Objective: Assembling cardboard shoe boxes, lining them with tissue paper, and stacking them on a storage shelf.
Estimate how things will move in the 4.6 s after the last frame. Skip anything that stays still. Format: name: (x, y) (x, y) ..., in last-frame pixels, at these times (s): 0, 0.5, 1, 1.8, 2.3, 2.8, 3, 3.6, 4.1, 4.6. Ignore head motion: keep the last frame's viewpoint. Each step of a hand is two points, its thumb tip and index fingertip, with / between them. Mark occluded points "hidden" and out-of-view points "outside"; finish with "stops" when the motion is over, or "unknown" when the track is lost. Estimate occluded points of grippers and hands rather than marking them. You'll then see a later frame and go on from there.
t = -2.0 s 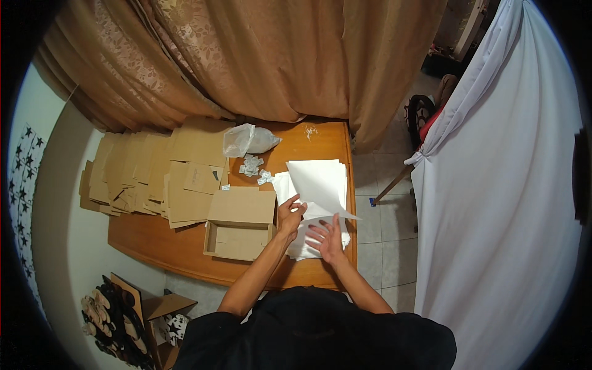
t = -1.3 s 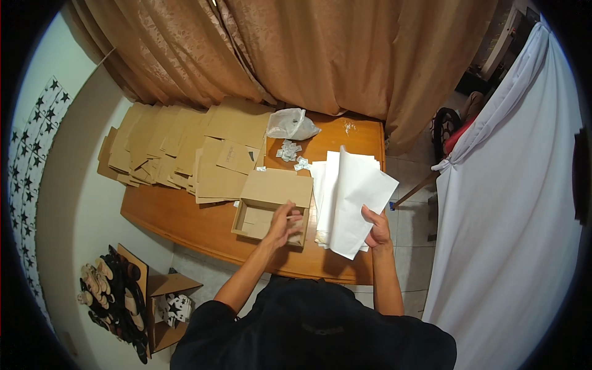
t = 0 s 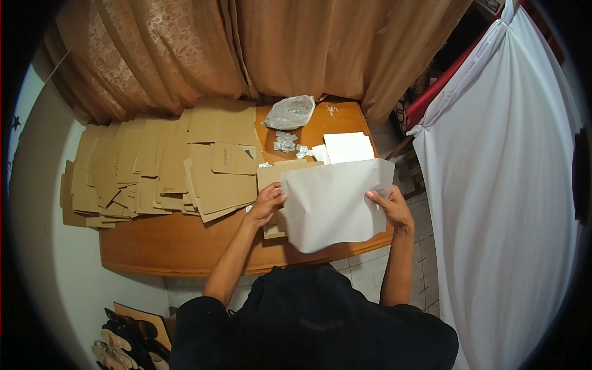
white tissue paper sheet: (335, 203) (298, 206) (296, 209) (300, 208) (297, 208) (293, 216) (294, 217) (297, 220) (298, 222) (299, 225)
brown cardboard shoe box: (274, 190) (274, 190) (274, 190) (274, 190) (274, 190) (274, 190) (274, 190) (274, 190) (301, 199) (306, 204)
left hand: (285, 197)/(285, 185) (255, 205)/(249, 200) (254, 220)/(250, 219) (284, 217)/(281, 205) (283, 221)/(285, 208) (282, 235)/(286, 213) (285, 236)/(287, 215) (290, 225)/(290, 214) (283, 231)/(288, 216) (289, 229)/(290, 215)
right hand: (367, 196)/(364, 191) (339, 196)/(344, 194) (336, 198)/(340, 196) (320, 209)/(322, 199) (315, 210)/(313, 206) (309, 218)/(303, 210) (311, 217)/(306, 207) (310, 219)/(308, 210) (314, 219)/(320, 213) (308, 229)/(303, 216)

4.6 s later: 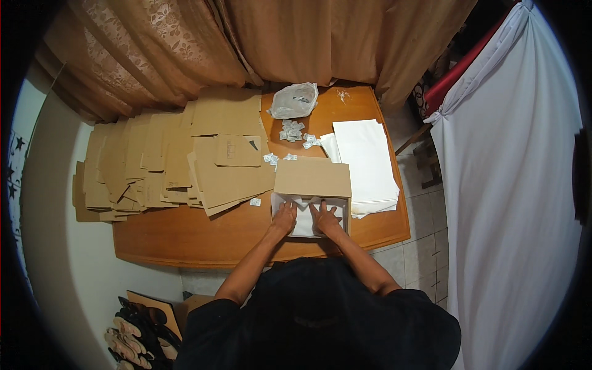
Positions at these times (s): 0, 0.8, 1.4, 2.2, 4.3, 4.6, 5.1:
white tissue paper sheet: (306, 216) (307, 216) (307, 216) (306, 216) (261, 228) stops
brown cardboard shoe box: (312, 196) (252, 208) stops
left hand: (295, 221)/(296, 207) (297, 225)/(288, 202) (297, 220)/(292, 208) (291, 208)/(286, 200) (276, 187)/(273, 184) (287, 163)/(287, 161) (296, 175)/(296, 174)
right hand: (315, 221)/(311, 207) (319, 219)/(314, 204) (309, 231)/(310, 213) (312, 225)/(315, 206) (304, 191)/(307, 185) (300, 174)/(301, 168) (303, 177)/(301, 173)

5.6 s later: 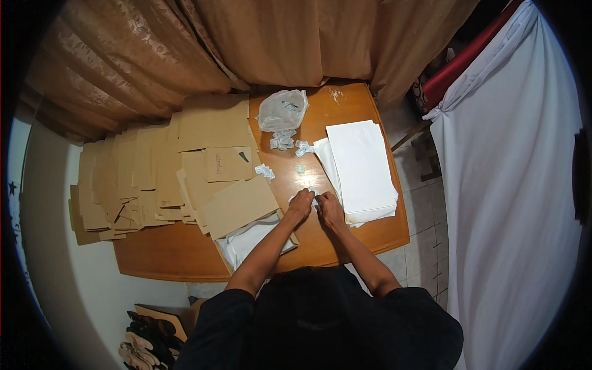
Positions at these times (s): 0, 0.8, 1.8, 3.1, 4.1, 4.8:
brown cardboard shoe box: (248, 222) (248, 222) (254, 216) (257, 237) stops
single white silica gel packet: hidden (272, 226) (261, 238) hidden hidden hidden
left hand: (309, 203)/(310, 199) (269, 235)/(266, 228) (217, 222)/(207, 217) (241, 264)/(231, 256) (257, 263)/(256, 257) (281, 266)/(280, 261)
right hand: (319, 206)/(318, 198) (277, 233)/(272, 222) (272, 189)/(279, 167) (285, 250)/(283, 236) (286, 253)/(279, 248) (291, 211)/(287, 200)

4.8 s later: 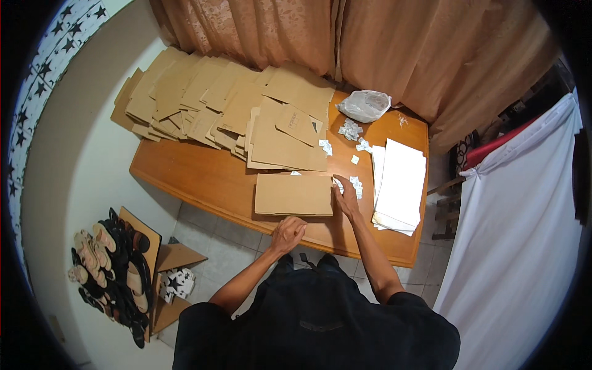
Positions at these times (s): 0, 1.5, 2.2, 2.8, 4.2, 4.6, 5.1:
brown cardboard shoe box: (294, 195) (214, 240) outside hidden hidden hidden hidden
left hand: (304, 228)/(304, 223) (245, 271)/(217, 271) outside unknown
right hand: (335, 186)/(335, 176) (262, 234)/(241, 221) outside unknown

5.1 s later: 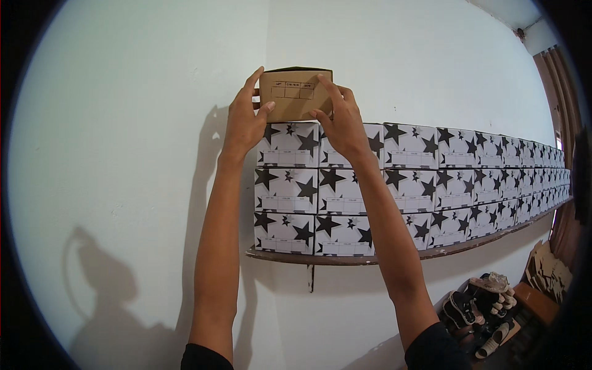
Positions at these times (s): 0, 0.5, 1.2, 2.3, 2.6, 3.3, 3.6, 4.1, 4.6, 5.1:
left hand: (271, 103)/(261, 68) (272, 107)/(267, 91) (285, 139)/(276, 118) (458, 311)/(454, 286) (504, 338)/(504, 326) unknown
right hand: (315, 110)/(320, 76) (312, 111)/(319, 89) (303, 140)/(318, 117) (492, 307)/(505, 281) unknown

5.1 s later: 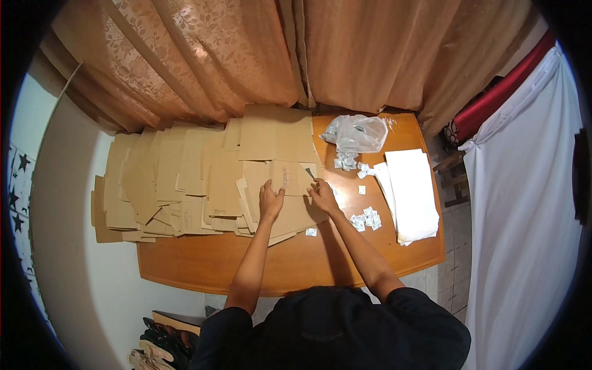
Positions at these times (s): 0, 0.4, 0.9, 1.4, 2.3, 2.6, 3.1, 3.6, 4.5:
folding brown cardboard shoe box: (280, 153) (281, 155) (283, 166) (304, 198) (385, 246) (372, 251) (353, 265) (343, 270) (340, 259)
left hand: (282, 189)/(269, 181) (281, 194)/(271, 187) (277, 208)/(270, 200) (290, 213)/(281, 204) (324, 257)/(310, 241) (362, 276)/(339, 254) (324, 284)/(310, 263) (310, 287)/(298, 269) (345, 269)/(325, 250)
right hand: (308, 190)/(316, 180) (310, 189)/(316, 180) (313, 210)/(314, 199) (347, 216)/(345, 207) (411, 253)/(410, 249) (403, 260)/(402, 254) (384, 260)/(382, 254) (371, 269)/(372, 258) (354, 273)/(358, 246)

